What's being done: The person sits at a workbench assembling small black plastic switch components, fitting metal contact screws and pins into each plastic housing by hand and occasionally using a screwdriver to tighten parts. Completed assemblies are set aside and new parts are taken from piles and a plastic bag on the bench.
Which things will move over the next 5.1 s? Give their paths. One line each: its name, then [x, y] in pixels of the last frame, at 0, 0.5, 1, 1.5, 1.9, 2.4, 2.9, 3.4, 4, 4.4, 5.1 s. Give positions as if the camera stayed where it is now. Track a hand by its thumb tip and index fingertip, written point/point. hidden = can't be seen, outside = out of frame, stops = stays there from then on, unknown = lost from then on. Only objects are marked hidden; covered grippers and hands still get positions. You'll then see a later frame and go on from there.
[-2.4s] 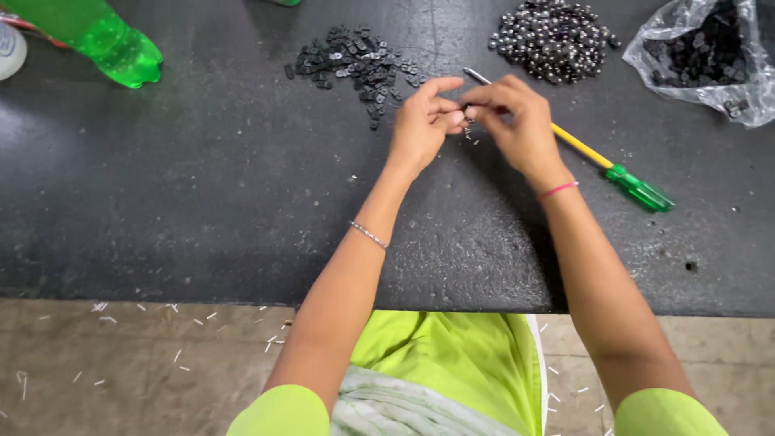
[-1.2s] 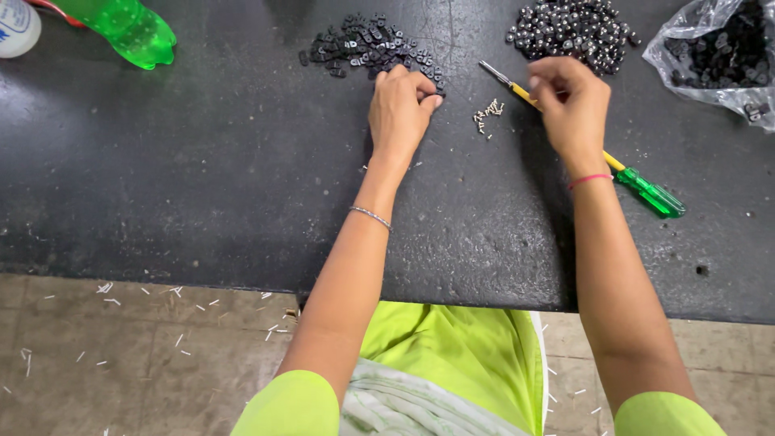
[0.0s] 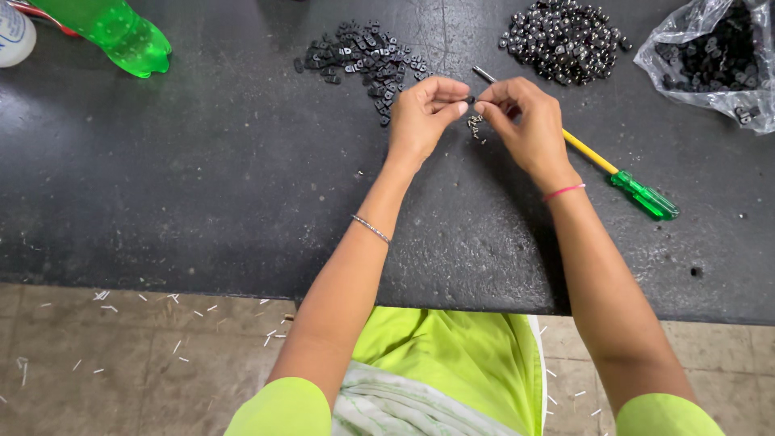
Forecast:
small black plastic piece: [470, 99] [480, 95] [502, 84] [474, 72] [490, 81] [494, 84] [497, 83] [496, 76] [565, 25] hidden hidden
left hand: [466, 105]/[465, 88] [475, 102]/[474, 76] [500, 97]/[492, 74] [474, 72]/[476, 69] [488, 91]/[487, 80] [492, 93]/[489, 88] [491, 92]/[489, 83] [492, 84]/[490, 77] [389, 34]/[386, 31] [439, 66]/[427, 63] [436, 72]/[430, 68]
right hand: [481, 106]/[491, 100] [485, 98]/[491, 85] [508, 87]/[508, 81] [513, 140]/[509, 125] [514, 112]/[514, 105] [505, 85]/[505, 82] [503, 85]/[500, 74] [503, 76]/[502, 69] [573, 38]/[577, 25] [546, 44]/[548, 33] [495, 86]/[488, 74]

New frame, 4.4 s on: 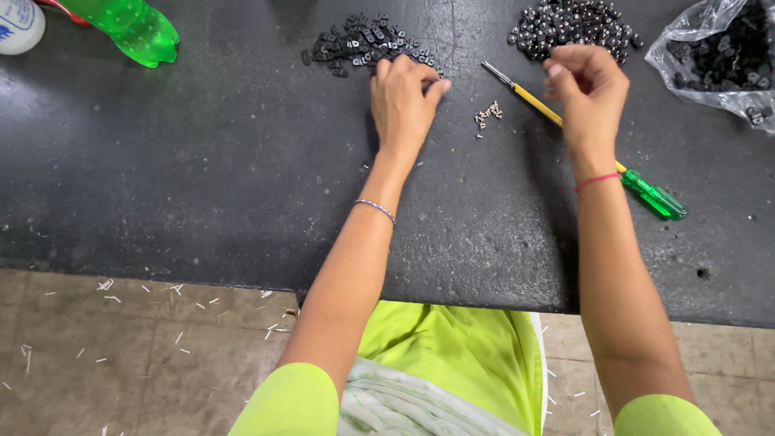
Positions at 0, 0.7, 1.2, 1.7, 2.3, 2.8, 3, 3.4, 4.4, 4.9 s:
small black plastic piece: hidden hidden [471, 86] [487, 88] [493, 93] [502, 86] [493, 65] [472, 60] [496, 78] [499, 83]
left hand: [446, 85]/[434, 81] [443, 90]/[437, 86] [467, 90]/[467, 86] [482, 95]/[478, 90] [482, 93]/[485, 85] [493, 91]/[492, 84] [484, 74]/[481, 68] [472, 67]/[472, 62] [493, 86]/[489, 81] [497, 91]/[493, 86]
right hand: [555, 66]/[557, 55] [502, 105]/[495, 94] [509, 90]/[512, 85] [494, 91]/[502, 85] [499, 95]/[498, 85] [509, 85]/[510, 76] [519, 85]/[517, 73] [508, 99]/[505, 87] [512, 82]/[514, 73] [507, 87]/[511, 80]

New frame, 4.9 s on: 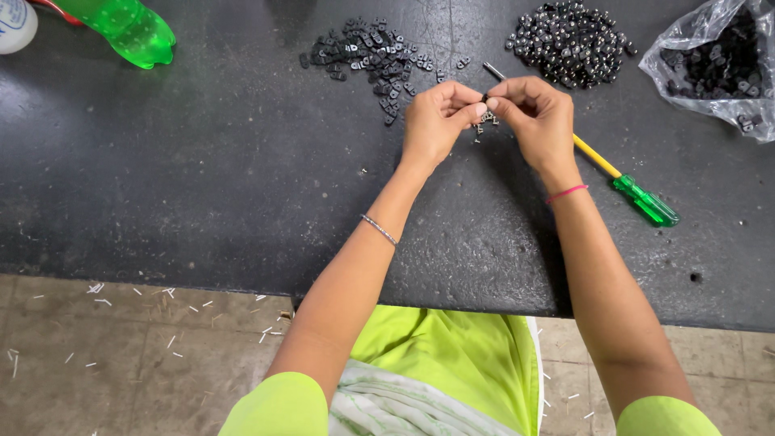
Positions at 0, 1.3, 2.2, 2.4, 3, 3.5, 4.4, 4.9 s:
small black plastic piece: [463, 63] [463, 63] [482, 73] [467, 94] [460, 101] [459, 106] [469, 100] [431, 79]
left hand: [482, 106]/[479, 101] [438, 82]/[436, 76] [479, 78]/[473, 74] [468, 103]/[465, 88] [456, 106]/[454, 100] [453, 112]/[451, 107] [464, 107]/[462, 99] [434, 84]/[431, 78]
right hand: [492, 102]/[495, 96] [535, 91]/[533, 85] [518, 137]/[519, 123] [506, 133]/[506, 122] [468, 105]/[474, 100] [465, 107]/[471, 98] [473, 99]/[476, 95] [472, 117]/[464, 101]

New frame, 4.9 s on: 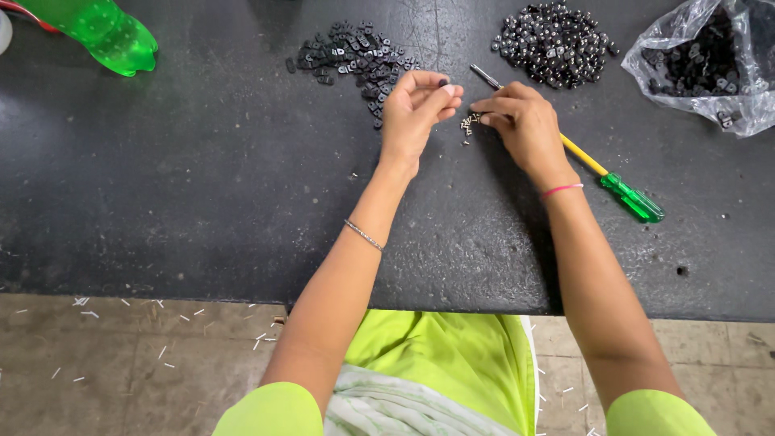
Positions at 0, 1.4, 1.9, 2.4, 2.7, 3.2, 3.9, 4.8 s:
small black plastic piece: [443, 84] [471, 104] [478, 106] hidden hidden hidden hidden hidden
small black plastic piece: [428, 77] [428, 77] [428, 77] [428, 77] [431, 84] [436, 96] [448, 88] [452, 87]
left hand: [448, 88]/[443, 83] [468, 111]/[466, 106] [472, 114]/[470, 108] [410, 73]/[411, 65] [427, 90]/[435, 66] [443, 101]/[436, 93] [446, 92]/[443, 83] [447, 93]/[445, 82]
right hand: [484, 120]/[476, 105] [479, 105]/[483, 100] [482, 107]/[483, 100] [547, 66]/[553, 51] [539, 68]/[541, 56] [513, 89]/[510, 81] [482, 119]/[478, 110] [481, 111]/[484, 107]

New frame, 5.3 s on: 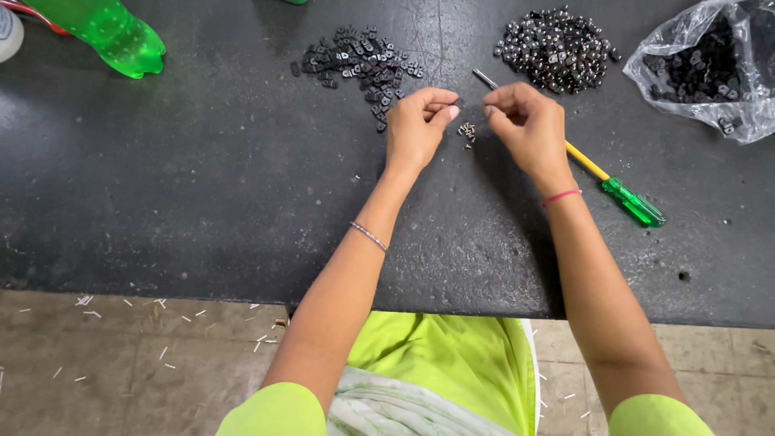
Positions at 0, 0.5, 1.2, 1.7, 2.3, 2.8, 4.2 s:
small black plastic piece: [459, 102] [464, 102] [472, 107] [473, 111] [455, 95] [449, 86] [480, 105]
left hand: [454, 108]/[452, 96] [458, 109]/[456, 98] [466, 112]/[465, 104] [465, 114]/[464, 106] [446, 94]/[449, 88] [449, 94]/[457, 87] [475, 111]/[473, 108]
right hand: [491, 110]/[491, 104] [485, 107]/[486, 99] [478, 110]/[483, 96] [479, 114]/[479, 106] [479, 132]/[478, 119] [481, 122]/[485, 115] [486, 106]/[491, 101]

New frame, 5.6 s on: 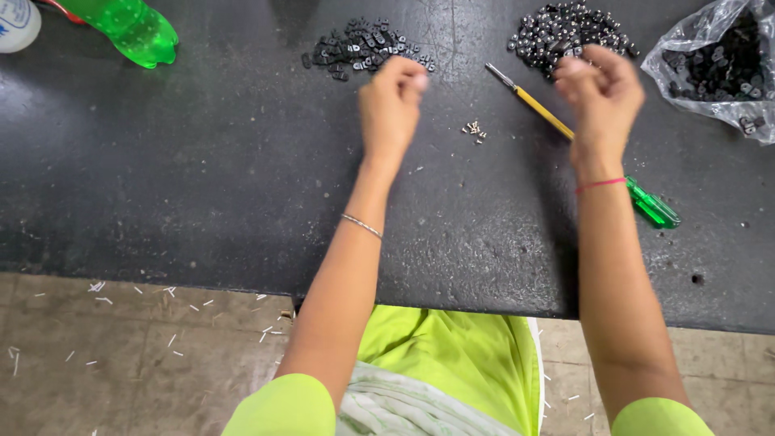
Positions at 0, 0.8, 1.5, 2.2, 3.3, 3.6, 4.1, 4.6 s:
small black plastic piece: hidden hidden [461, 94] [478, 102] [485, 89] [458, 74] [471, 85] [486, 97]
left hand: [420, 76]/[418, 72] [402, 93]/[396, 90] [452, 97]/[456, 84] [471, 105]/[469, 98] [477, 95]/[477, 86] [459, 81]/[456, 75] [470, 97]/[471, 83] [481, 104]/[477, 97]
right hand: [569, 68]/[578, 53] [516, 101]/[512, 91] [485, 128]/[482, 121] [482, 108]/[493, 103] [493, 101]/[491, 87] [481, 125]/[477, 112] [491, 108]/[494, 104] [494, 97]/[501, 93]

